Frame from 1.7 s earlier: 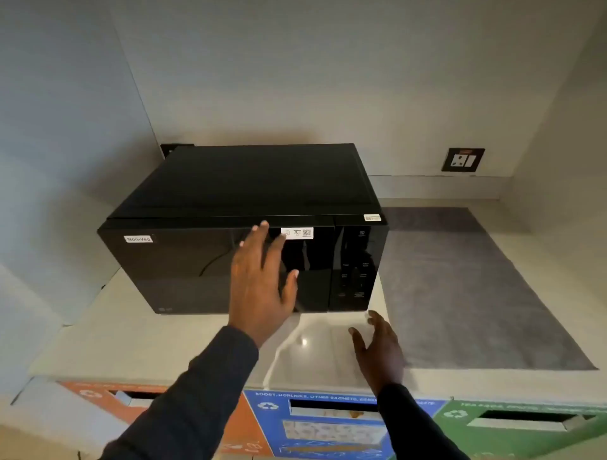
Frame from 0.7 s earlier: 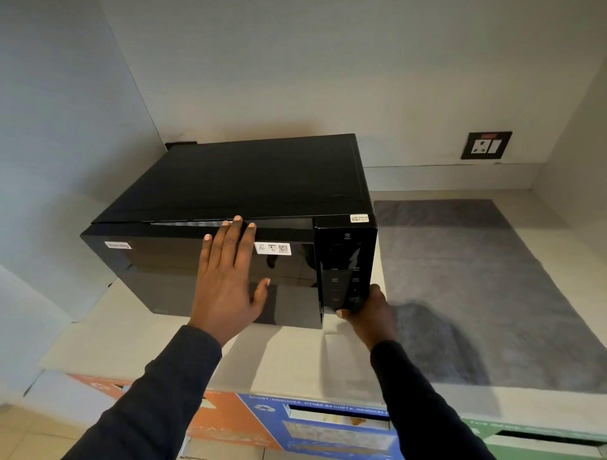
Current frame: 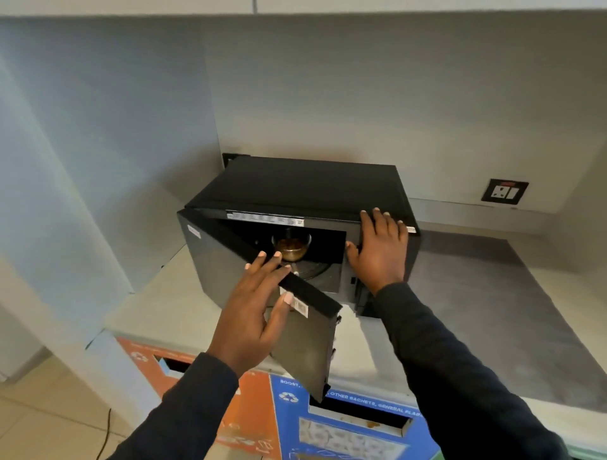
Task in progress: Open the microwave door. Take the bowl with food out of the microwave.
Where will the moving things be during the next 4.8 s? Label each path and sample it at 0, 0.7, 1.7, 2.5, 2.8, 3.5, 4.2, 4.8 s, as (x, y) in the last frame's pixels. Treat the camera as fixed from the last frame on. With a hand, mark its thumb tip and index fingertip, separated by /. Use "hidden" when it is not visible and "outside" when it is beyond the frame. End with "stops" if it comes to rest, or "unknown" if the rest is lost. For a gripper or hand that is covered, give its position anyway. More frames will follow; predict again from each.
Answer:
black microwave door: (256, 296) (176, 330) (143, 319) (136, 310) stops
glass bowl of orange food: (291, 248) (291, 248) (291, 248) (291, 248) (291, 248) (291, 248) (290, 247) (298, 299)
left hand: (286, 293)/(288, 266) (124, 336)/(148, 315) (161, 360)/(113, 307) (245, 368)/(214, 328) (260, 339)/(233, 308) (285, 271)/(260, 248) (279, 245)/(283, 246) (278, 297)/(279, 301)
right hand: (348, 244)/(366, 217) (350, 255)/(367, 217) (347, 256)/(366, 216) (301, 345)/(332, 306) (294, 348)/(325, 313) (292, 273)/(318, 251) (294, 249)/(290, 251) (315, 307)/(313, 285)

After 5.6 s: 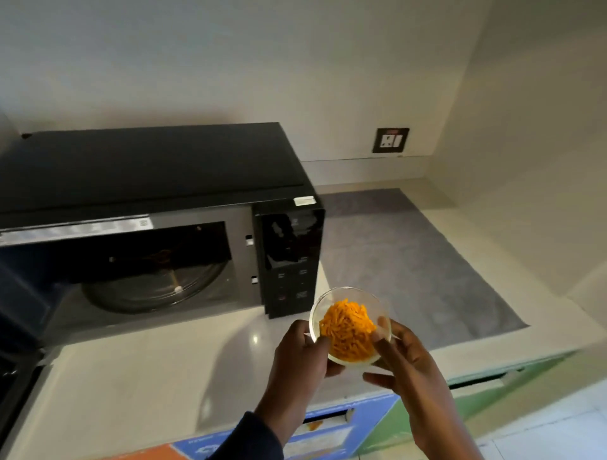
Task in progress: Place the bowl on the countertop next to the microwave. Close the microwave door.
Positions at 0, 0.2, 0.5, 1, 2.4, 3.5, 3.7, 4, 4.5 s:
black microwave door: (11, 389) (11, 389) (11, 389) (11, 389) (11, 389) outside (37, 438) (103, 343) (118, 299)
glass bowl of orange food: (349, 327) (381, 305) (395, 272) (390, 237) (390, 243) stops
left hand: (325, 339)/(327, 329) (359, 317)/(357, 310) (382, 285)/(379, 279) (389, 254)/(387, 241) (234, 322)/(234, 306) outside (18, 363)/(50, 273) (154, 281)/(137, 208) (193, 226)/(159, 178)
right hand: (373, 335)/(374, 320) (399, 321)/(401, 304) (407, 288)/(407, 281) (397, 246)/(396, 244) (273, 248)/(287, 201) (250, 282)/(268, 211) (253, 275)/(269, 211) (267, 247)/(273, 207) (259, 266)/(295, 202)

